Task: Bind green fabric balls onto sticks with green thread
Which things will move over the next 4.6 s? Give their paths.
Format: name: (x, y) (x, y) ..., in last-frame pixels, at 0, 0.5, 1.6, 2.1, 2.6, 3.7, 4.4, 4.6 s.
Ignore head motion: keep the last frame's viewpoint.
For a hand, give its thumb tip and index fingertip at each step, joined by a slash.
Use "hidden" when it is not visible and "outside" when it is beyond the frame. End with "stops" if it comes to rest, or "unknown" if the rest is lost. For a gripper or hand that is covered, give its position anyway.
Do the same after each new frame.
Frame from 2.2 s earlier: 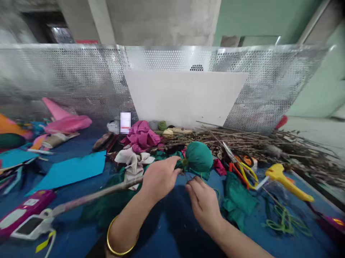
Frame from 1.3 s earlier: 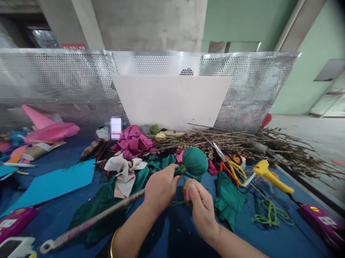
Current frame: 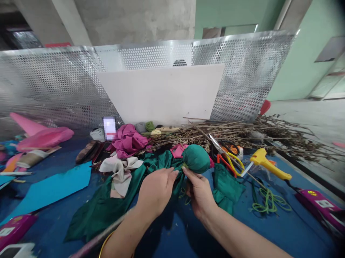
stick with green fabric ball: (196, 158) (192, 158) (191, 162) (191, 161) (186, 159) (184, 155) (180, 151) (185, 156)
length of green thread: (186, 197) (186, 198) (185, 200) (183, 198) (178, 198) (174, 198) (178, 197) (184, 198)
left hand: (175, 170)/(174, 167) (190, 171)/(184, 165) (176, 183)/(176, 184) (179, 182)/(178, 180) (168, 180)/(167, 180) (166, 176)/(168, 165) (161, 172)/(164, 162) (163, 176)/(167, 170)
right hand: (183, 167)/(186, 175) (184, 174)/(185, 178) (182, 171)/(187, 181) (182, 171)/(189, 182) (172, 178)/(174, 183) (186, 171)/(186, 174) (179, 178)/(180, 183) (186, 179)/(187, 186)

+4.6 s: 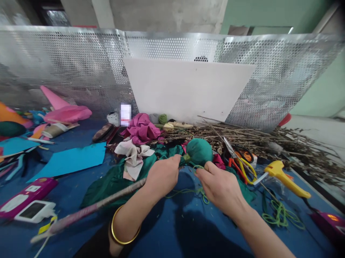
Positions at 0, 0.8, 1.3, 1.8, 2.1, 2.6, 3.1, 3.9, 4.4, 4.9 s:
stick with green fabric ball: (199, 152) (214, 194) (241, 210) (215, 164) (206, 154) (201, 150) (209, 159) (212, 187) (231, 207) (208, 163)
length of green thread: (195, 191) (200, 196) (204, 177) (206, 201) (208, 200) (189, 195) (192, 185) (208, 204) (205, 177) (200, 201)
left hand: (174, 167)/(179, 162) (183, 183)/(188, 186) (195, 193)/(209, 189) (187, 174)/(191, 163) (180, 168)/(184, 157) (175, 166)/(181, 156) (186, 172)/(184, 166) (182, 182)/(189, 182) (190, 192)/(195, 195) (178, 168)/(185, 162)
right hand: (199, 174)/(198, 180) (201, 173)/(202, 179) (210, 190)/(209, 188) (200, 160)/(195, 162) (212, 160)/(210, 154) (194, 188)/(190, 193) (190, 192)/(194, 209) (206, 163)/(200, 170) (200, 162)/(203, 174) (190, 167)/(188, 167)

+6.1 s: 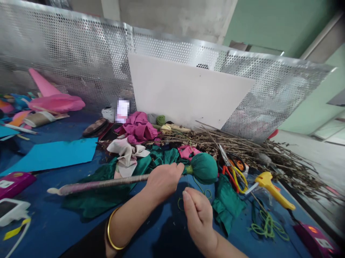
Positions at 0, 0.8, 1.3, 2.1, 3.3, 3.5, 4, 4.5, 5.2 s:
stick with green fabric ball: (204, 168) (213, 211) (208, 173) (204, 168) (195, 164) (199, 167) (207, 201) (215, 209) (208, 170)
length of green thread: (198, 188) (200, 178) (197, 210) (186, 194) (204, 189) (197, 210) (199, 212) (198, 173) (199, 203)
left hand: (177, 174)/(178, 175) (177, 194)/(185, 198) (178, 177)/(182, 170) (177, 176)/(178, 175) (176, 174)/(176, 168) (178, 182)/(177, 179) (178, 190)/(183, 191) (182, 194)/(189, 191) (179, 178)/(184, 169)
right hand: (187, 196)/(188, 214) (202, 169)/(205, 182) (185, 175)/(186, 188) (188, 190)/(190, 208) (183, 205)/(179, 213) (200, 182)/(196, 195) (198, 177)/(192, 183) (196, 180)/(194, 186) (197, 166)/(196, 160)

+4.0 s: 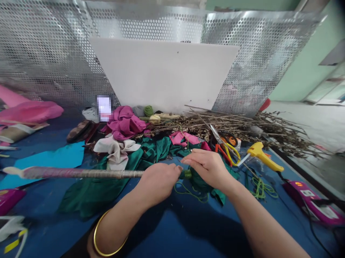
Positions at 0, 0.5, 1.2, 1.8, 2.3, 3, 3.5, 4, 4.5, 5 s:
stick with green fabric ball: (199, 181) (207, 185) (196, 152) (191, 149) (198, 152) (198, 177) (214, 191) (199, 156) (194, 152) (196, 153)
length of green thread: (190, 192) (188, 157) (192, 183) (173, 195) (178, 172) (184, 186) (189, 169) (199, 193) (176, 179) (185, 171)
left hand: (170, 176)/(176, 176) (174, 178)/(182, 175) (168, 164)/(173, 156) (165, 162)/(171, 154) (175, 166)/(177, 160) (169, 175)/(176, 173) (178, 181)/(182, 181) (170, 165)/(175, 156) (166, 164)/(172, 157) (170, 164)/(173, 159)
right hand: (186, 160)/(182, 167) (187, 163)/(186, 169) (187, 150)/(185, 144) (173, 186)/(168, 192) (177, 180)/(178, 196) (192, 157)/(194, 169) (186, 156)/(190, 167) (177, 159)/(177, 167) (180, 174)/(175, 186) (175, 186)/(177, 200)

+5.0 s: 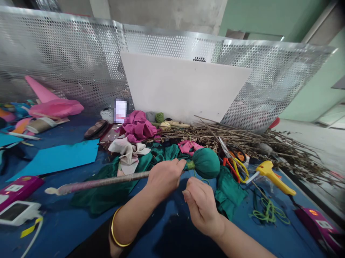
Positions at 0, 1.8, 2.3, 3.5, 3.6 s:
stick with green fabric ball: (206, 163) (211, 172) (201, 165) (209, 189) (214, 195)
length of green thread: (197, 179) hidden (187, 174) (210, 202) (207, 215)
left hand: (180, 171)/(182, 166) (178, 171)/(185, 165) (173, 170)/(177, 167) (180, 179)/(184, 179) (182, 183)/(185, 182)

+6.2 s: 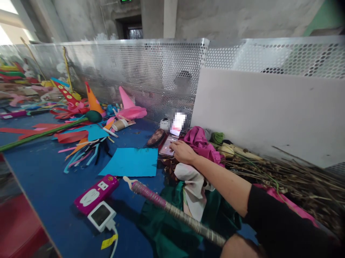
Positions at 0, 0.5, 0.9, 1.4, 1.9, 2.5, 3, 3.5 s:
stick with green fabric ball: hidden (183, 213) outside (323, 239) outside outside outside outside
right hand: (175, 152)/(169, 150) (198, 142)/(189, 137) outside outside/(310, 249) outside outside/(284, 245) outside outside

